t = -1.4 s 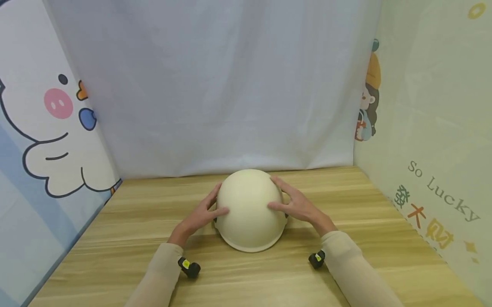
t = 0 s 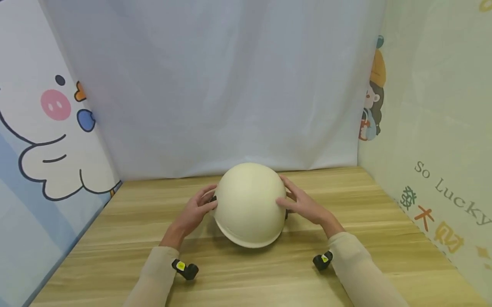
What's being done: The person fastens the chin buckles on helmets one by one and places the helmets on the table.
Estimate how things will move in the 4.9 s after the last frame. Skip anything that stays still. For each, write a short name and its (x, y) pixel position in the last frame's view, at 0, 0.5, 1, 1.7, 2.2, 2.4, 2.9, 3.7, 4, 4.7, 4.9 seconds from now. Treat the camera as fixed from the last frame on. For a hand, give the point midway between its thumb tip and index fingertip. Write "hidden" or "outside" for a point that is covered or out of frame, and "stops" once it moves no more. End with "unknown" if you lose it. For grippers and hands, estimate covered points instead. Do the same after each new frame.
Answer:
cream helmet with chin strap: (251, 206) (251, 202) (251, 198) (253, 197) (254, 196) (254, 196) (253, 196) (257, 192) stops
left hand: (216, 192) (219, 188) (219, 190) (220, 189) (221, 188) (221, 189) (222, 190) (224, 183) (224, 180) (230, 181) (229, 179)

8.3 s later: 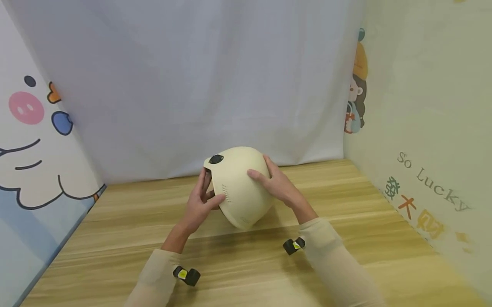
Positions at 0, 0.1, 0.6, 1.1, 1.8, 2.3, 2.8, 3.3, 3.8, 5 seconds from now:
left hand: (214, 178) (213, 177) (212, 177) (213, 175) (215, 175) (218, 177) (223, 179) (224, 180) (224, 179) (215, 203)

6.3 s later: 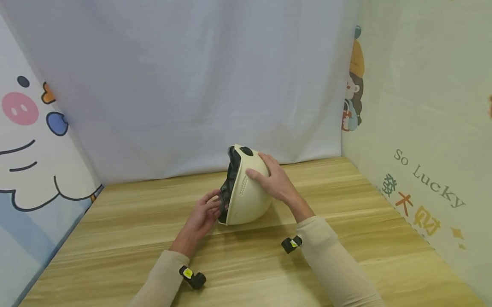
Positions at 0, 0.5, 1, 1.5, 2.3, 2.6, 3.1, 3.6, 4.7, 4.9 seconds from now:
right hand: (250, 160) (253, 159) (255, 160) (257, 160) (260, 160) (261, 162) (263, 159) (265, 167) (269, 179) (270, 179)

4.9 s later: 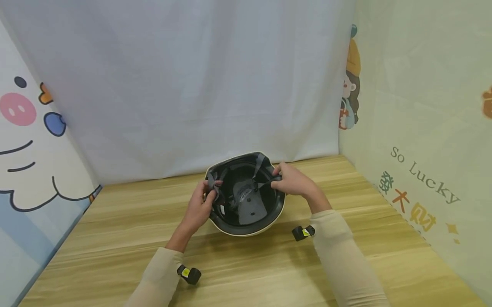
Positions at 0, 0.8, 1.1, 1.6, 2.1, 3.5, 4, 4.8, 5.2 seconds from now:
right hand: (268, 177) (266, 184) (266, 183) (265, 185) (263, 181) (257, 197) (251, 199) (241, 193) (235, 188)

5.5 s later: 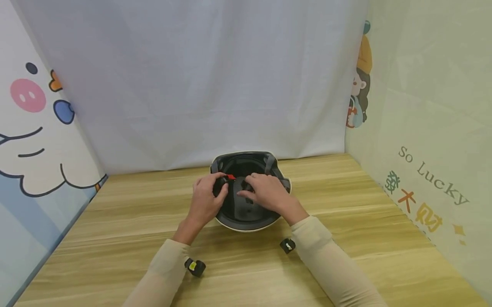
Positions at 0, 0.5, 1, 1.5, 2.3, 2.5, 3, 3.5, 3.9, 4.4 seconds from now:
right hand: (241, 190) (237, 179) (238, 173) (240, 177) (238, 178) (239, 178) (241, 175) (236, 181) stops

